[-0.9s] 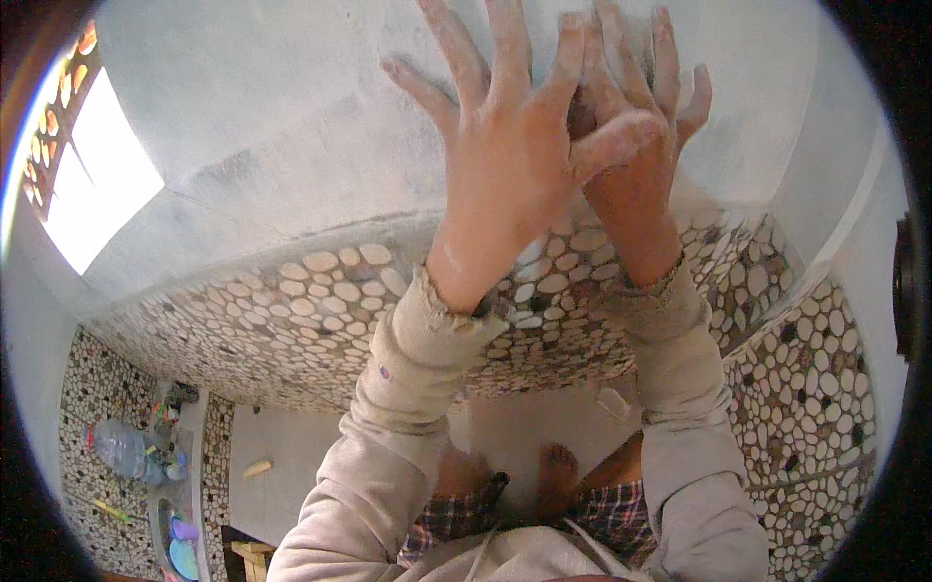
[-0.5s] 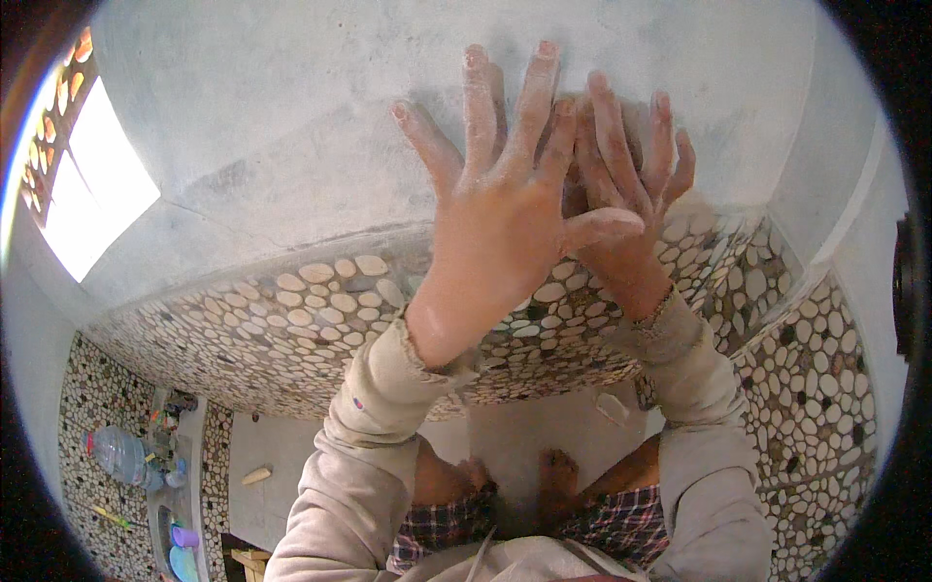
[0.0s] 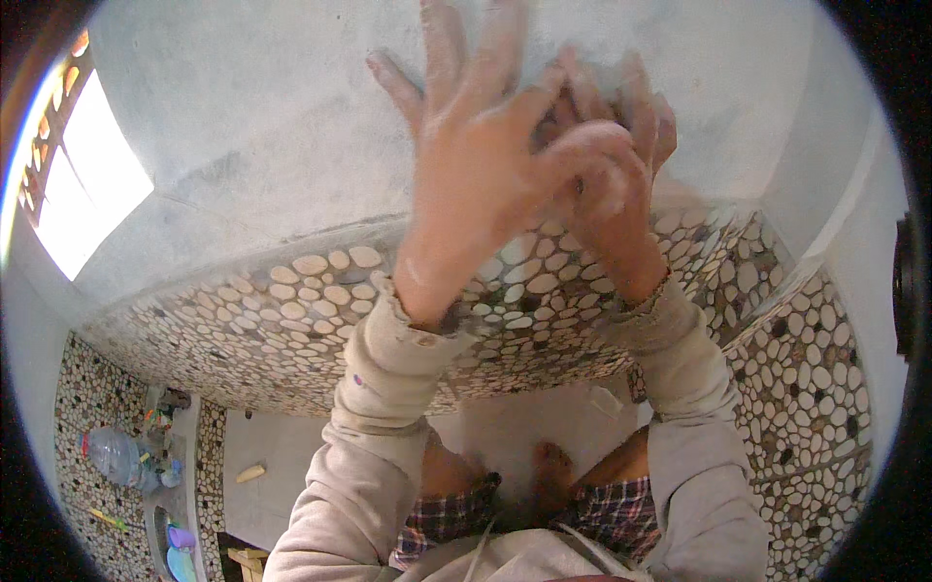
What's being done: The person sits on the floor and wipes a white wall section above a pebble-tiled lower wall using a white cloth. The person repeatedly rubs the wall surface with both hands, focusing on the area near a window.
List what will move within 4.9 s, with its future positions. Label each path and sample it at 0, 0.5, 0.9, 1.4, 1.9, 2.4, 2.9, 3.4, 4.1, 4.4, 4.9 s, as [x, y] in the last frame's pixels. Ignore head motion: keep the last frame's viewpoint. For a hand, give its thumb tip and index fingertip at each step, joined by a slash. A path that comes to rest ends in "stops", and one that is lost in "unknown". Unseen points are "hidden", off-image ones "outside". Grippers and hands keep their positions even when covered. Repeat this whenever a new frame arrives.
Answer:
folded whitish cloth or sanding sheet: [571, 124] [593, 88] [478, 162] [460, 173] [538, 103] [528, 99] [516, 95] [547, 173] [361, 196] [346, 133] [400, 167]
left hand: [593, 124]/[550, 36] [434, 62]/[402, 12] [448, 57]/[405, 7] [384, 50]/[346, 7] [498, 100]/[463, 8] [495, 122]/[474, 45] [589, 148]/[472, 21] [566, 198]/[559, 142] [329, 190]/[326, 133] [328, 132]/[296, 75] [358, 185]/[356, 115]
right hand: [575, 132]/[570, 93] [572, 131]/[545, 89] [487, 209]/[473, 185] [489, 204]/[459, 170] [556, 147]/[540, 101] [655, 108]/[665, 59] [585, 178]/[560, 135] [579, 185]/[548, 151] [506, 405]/[486, 404] [511, 391]/[493, 384] [508, 387]/[492, 384]

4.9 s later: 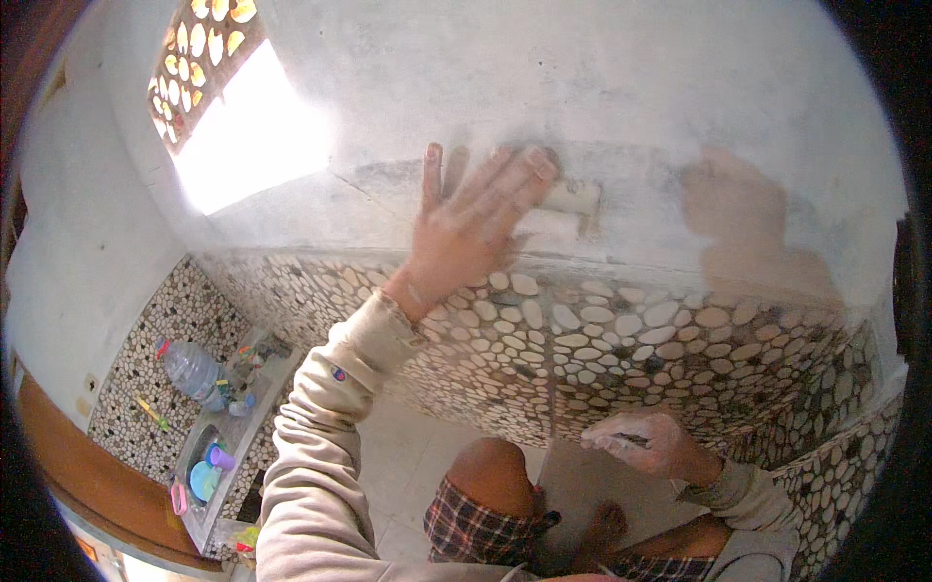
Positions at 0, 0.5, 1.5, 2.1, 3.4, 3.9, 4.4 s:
folded whitish cloth or sanding sheet: [558, 211] [372, 71] [391, 91] [441, 101] [405, 2] [669, 184] [678, 196]
left hand: [514, 218]/[523, 153] [431, 134]/[446, 81] [429, 161]/[418, 110] [473, 157]/[476, 105] [491, 84]/[492, 30] [610, 195]/[654, 154] [612, 171]/[630, 110]
right hand: [602, 442]/[588, 435] [603, 438]/[589, 430] [600, 427]/[586, 427] [601, 424]/[587, 424] [749, 158]/[767, 102] [766, 159]/[767, 105] [779, 161]/[772, 112]

